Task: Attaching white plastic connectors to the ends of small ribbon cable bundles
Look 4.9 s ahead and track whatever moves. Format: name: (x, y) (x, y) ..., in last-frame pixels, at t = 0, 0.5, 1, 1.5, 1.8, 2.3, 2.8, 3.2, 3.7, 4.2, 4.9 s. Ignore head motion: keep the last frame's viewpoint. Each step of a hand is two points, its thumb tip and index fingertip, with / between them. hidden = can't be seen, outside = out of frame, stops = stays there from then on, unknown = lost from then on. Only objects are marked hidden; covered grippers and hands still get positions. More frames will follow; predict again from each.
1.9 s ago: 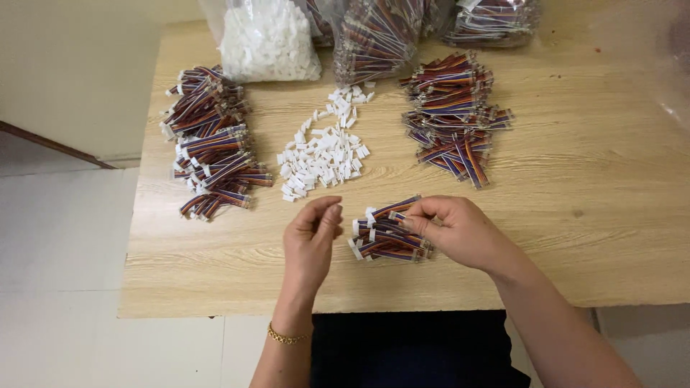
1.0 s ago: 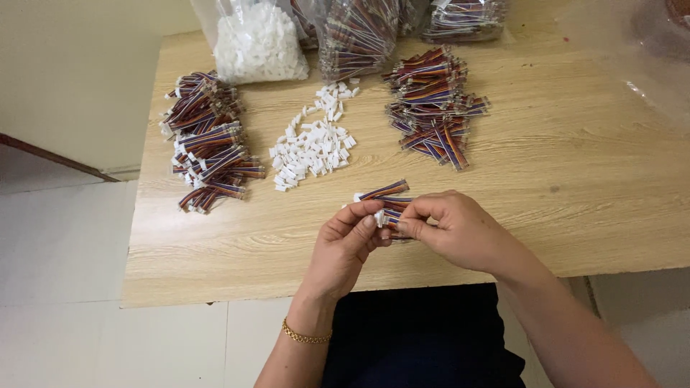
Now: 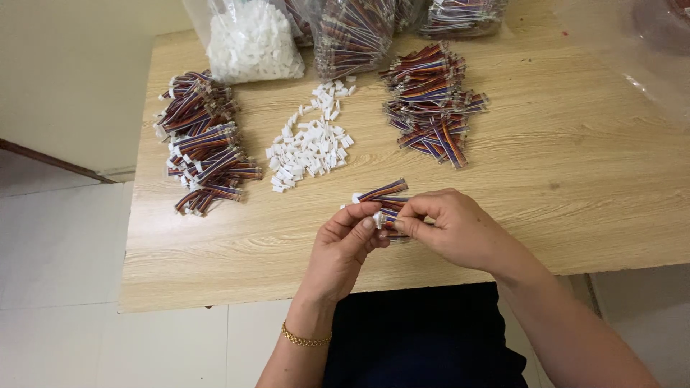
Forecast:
white plastic connector: (377, 220) (379, 220) (376, 219) (375, 221) (376, 222) (377, 216) (377, 214) (378, 215) (377, 215) (377, 213) (370, 201)
right hand: (398, 224)/(404, 234) (397, 223)/(406, 232) (392, 221)/(403, 229) (392, 222)/(404, 230) (391, 223)/(404, 230) (393, 218)/(403, 227) (393, 215)/(401, 222) stops

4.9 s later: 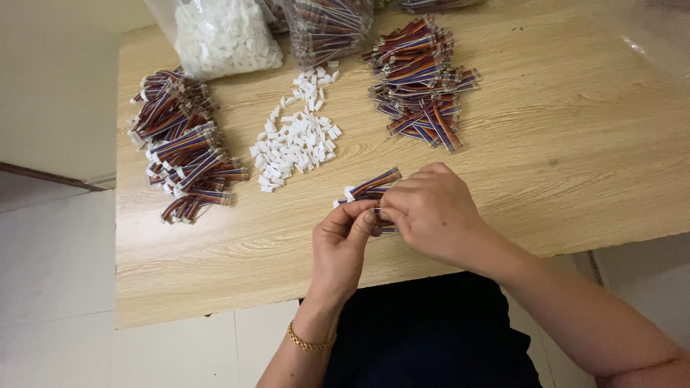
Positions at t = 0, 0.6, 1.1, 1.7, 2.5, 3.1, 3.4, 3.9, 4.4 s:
multicolored ribbon cable: (385, 211) (387, 187) (383, 190) (384, 201) (385, 202) (385, 202) (386, 202) (387, 198) (385, 195)
left hand: (373, 210)/(375, 200) (346, 200)/(357, 198) (362, 202)/(366, 201) (357, 201)/(364, 194) (356, 201)/(364, 194) (355, 203)/(364, 196) (357, 202)/(367, 197) (363, 202)/(368, 194) (365, 200)/(368, 194)
right hand: (381, 212)/(393, 217) (395, 190)/(397, 196) (372, 197)/(374, 196) (375, 212)/(384, 214) (377, 210)/(390, 214) (379, 208)/(389, 215) (380, 210)/(390, 215) (381, 203)/(390, 208) (381, 204)/(392, 208)

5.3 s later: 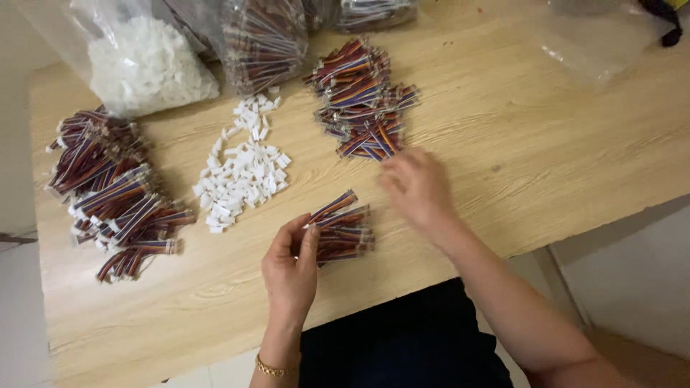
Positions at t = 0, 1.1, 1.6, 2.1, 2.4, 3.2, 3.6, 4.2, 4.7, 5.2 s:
multicolored ribbon cable: (386, 142) (395, 97) (340, 206) (338, 249) (331, 248) (347, 232) (333, 240) (338, 241) (336, 240) (336, 235)
left hand: (313, 230)/(307, 217) (374, 174)/(373, 161) (333, 209)/(333, 204) (345, 244)/(350, 235) (342, 237)/(350, 237) (333, 246)/(342, 247) (335, 242)/(340, 242) (330, 248)/(335, 243) (334, 241)/(335, 238) (323, 240)/(330, 235)
right hand: (382, 177)/(384, 168) (427, 96)/(422, 89) (361, 182)/(351, 191) (339, 212)/(340, 215) (332, 232)/(329, 221) (365, 202)/(361, 189) (338, 236)/(333, 223) (351, 235)/(357, 238) (341, 236)/(348, 241) (339, 233)/(336, 241)

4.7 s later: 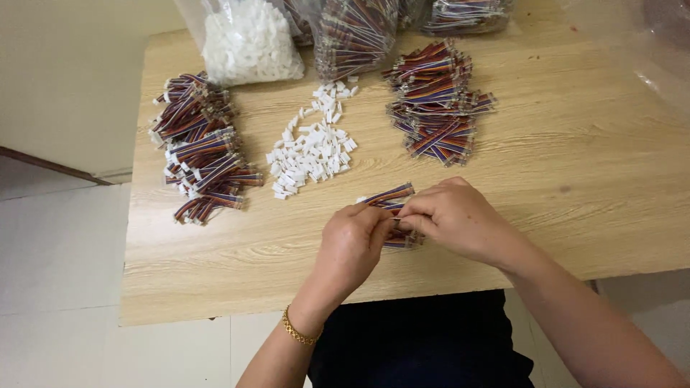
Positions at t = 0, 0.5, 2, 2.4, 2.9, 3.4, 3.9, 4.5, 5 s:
multicolored ribbon cable: (397, 219) (398, 215) (396, 178) (396, 186) (401, 203) (396, 211) (399, 221) stops
left hand: (392, 221)/(393, 219) (382, 219)/(389, 216) (342, 168)/(341, 169) (355, 177)/(352, 176) (324, 185)/(326, 178) (340, 195)/(340, 186) (365, 218)/(372, 206) stops
right hand: (400, 218)/(405, 225) (400, 215)/(394, 222) (391, 179)/(391, 185) (393, 190)/(391, 197) (396, 208)/(394, 216) (390, 216)/(389, 222) (397, 228)/(395, 236) (397, 229)/(401, 237) (398, 227)/(401, 237)

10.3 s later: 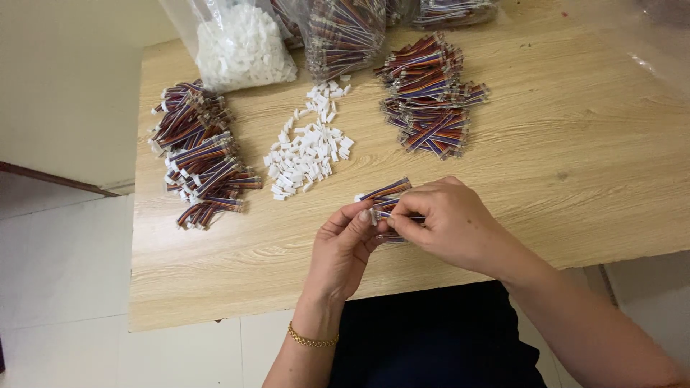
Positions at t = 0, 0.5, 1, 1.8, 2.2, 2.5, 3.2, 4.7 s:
multicolored ribbon cable: (400, 217) (396, 220) (395, 218) (399, 219) (399, 219) (399, 221) (406, 239) (396, 233)
white plastic connector: (374, 217) (371, 218) (371, 218) (374, 218) (375, 219) (375, 220) (381, 237) (375, 234)
left hand: (366, 214)/(370, 204) (364, 213)/(369, 203) (363, 215)/(366, 204) (366, 215)/(372, 205) (366, 217)/(370, 208) (367, 217)/(372, 207) (375, 237)/(380, 224) (368, 231)/(373, 219)
right hand: (392, 221)/(405, 227) (387, 222)/(400, 231) (389, 218)/(396, 225) (391, 224)/(402, 227) (391, 221)/(400, 226) (391, 224)/(400, 228) (399, 242)/(408, 246) (388, 240)/(393, 241)

